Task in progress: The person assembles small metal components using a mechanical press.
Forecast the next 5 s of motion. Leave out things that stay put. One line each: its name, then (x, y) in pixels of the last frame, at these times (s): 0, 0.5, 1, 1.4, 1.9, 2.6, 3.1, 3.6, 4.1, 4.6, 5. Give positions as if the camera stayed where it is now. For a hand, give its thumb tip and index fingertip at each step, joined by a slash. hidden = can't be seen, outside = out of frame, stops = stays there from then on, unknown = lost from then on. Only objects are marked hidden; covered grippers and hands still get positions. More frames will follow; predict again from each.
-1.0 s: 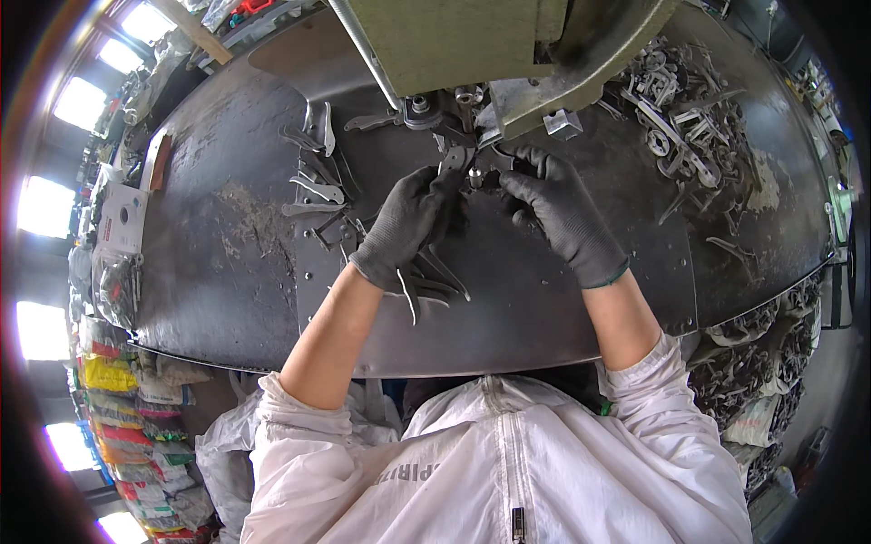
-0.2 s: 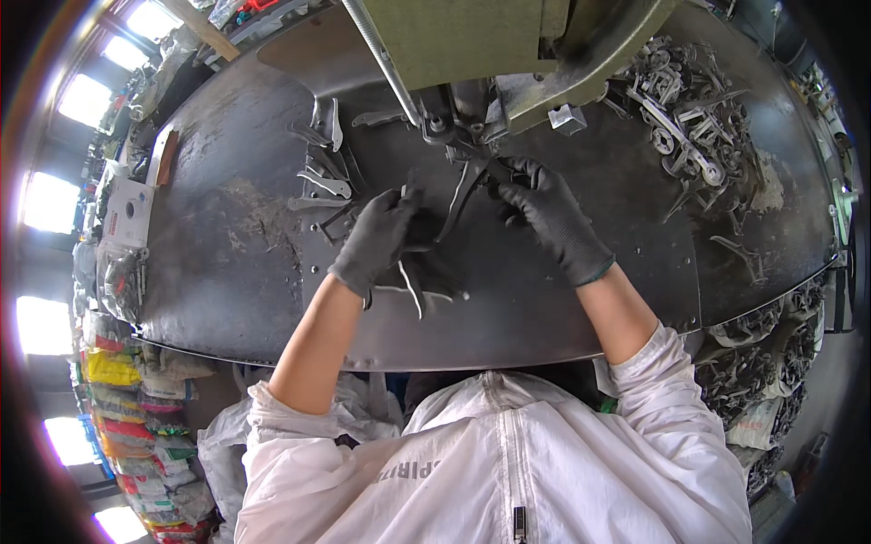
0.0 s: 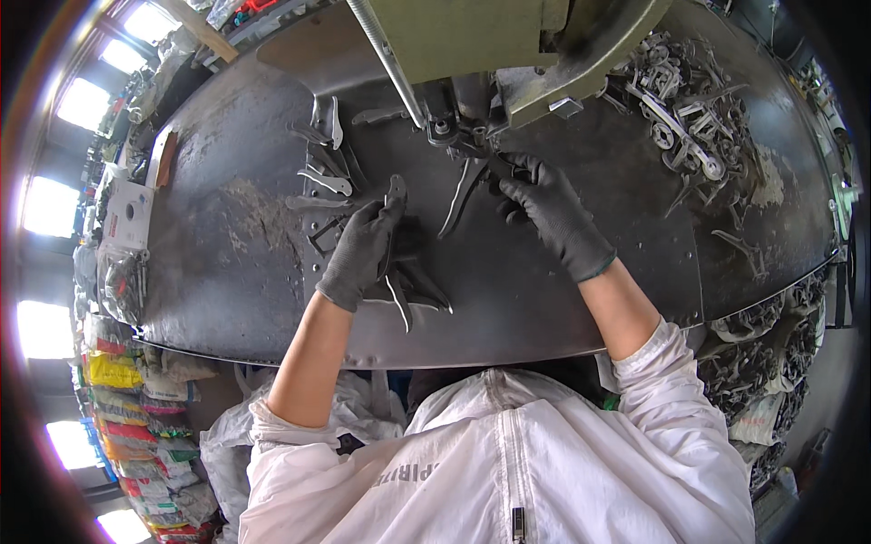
metal locking pliers assembly: (467, 180) (479, 181) (504, 206) (722, 233) (683, 259) (683, 259) (683, 259) (683, 259) (698, 258) hidden hidden
metal locking pliers assembly: (392, 218) (405, 208) (453, 189) (427, 213) (446, 176) (473, 177) (462, 171) (471, 188) (670, 289) hidden hidden
metal locking pliers assembly: (320, 204) (320, 204) (320, 204) (320, 204) (320, 204) (320, 204) (319, 214) (397, 213) (411, 217) (452, 176) (469, 172)
small metal lever piece: (738, 245) (738, 245) (738, 245) (738, 245) (738, 245) (738, 245) (738, 245) (738, 245) (716, 254) hidden hidden
left hand: (399, 201)/(402, 215) (407, 187)/(420, 195) (466, 180)/(476, 195) (439, 191)/(446, 203) (452, 165)/(459, 176) (420, 163)/(421, 164) (295, 196)/(297, 185) (408, 190)/(411, 181) (427, 182)/(427, 188) (460, 157)/(466, 168) (479, 160)/(479, 171)
right hand: (503, 183)/(497, 167) (506, 191)/(501, 181) (510, 200)/(507, 180) (705, 232)/(715, 238) (553, 170)/(547, 148) (506, 178)/(504, 167) (499, 169)/(499, 163) (493, 193)/(494, 187) (661, 277)/(672, 258) (524, 162)/(516, 149) (501, 174)/(495, 157)

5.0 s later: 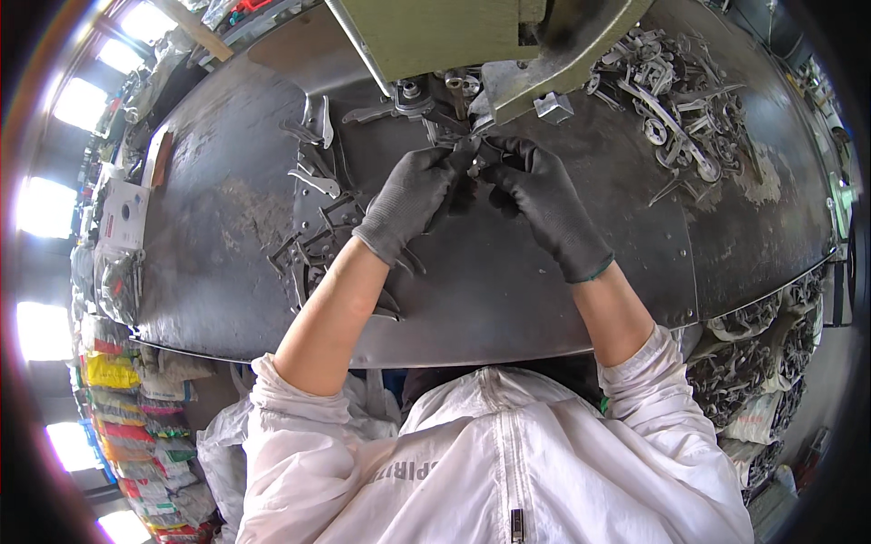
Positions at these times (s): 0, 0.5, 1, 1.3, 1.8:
metal locking pliers assembly: (457, 169) (465, 167) (453, 165) (471, 179) (469, 205)
shiny metal pliers part: (317, 182) (317, 182) (316, 188) (317, 193) (309, 164)
left hand: (468, 157)/(469, 168) (448, 186)/(457, 183) (315, 195)/(313, 167) (314, 201)/(320, 177) (298, 177)/(294, 160)
right hand: (490, 170)/(485, 153) (495, 178)/(485, 166) (497, 172)/(495, 153) (502, 192)/(497, 175) (523, 169)/(528, 138)

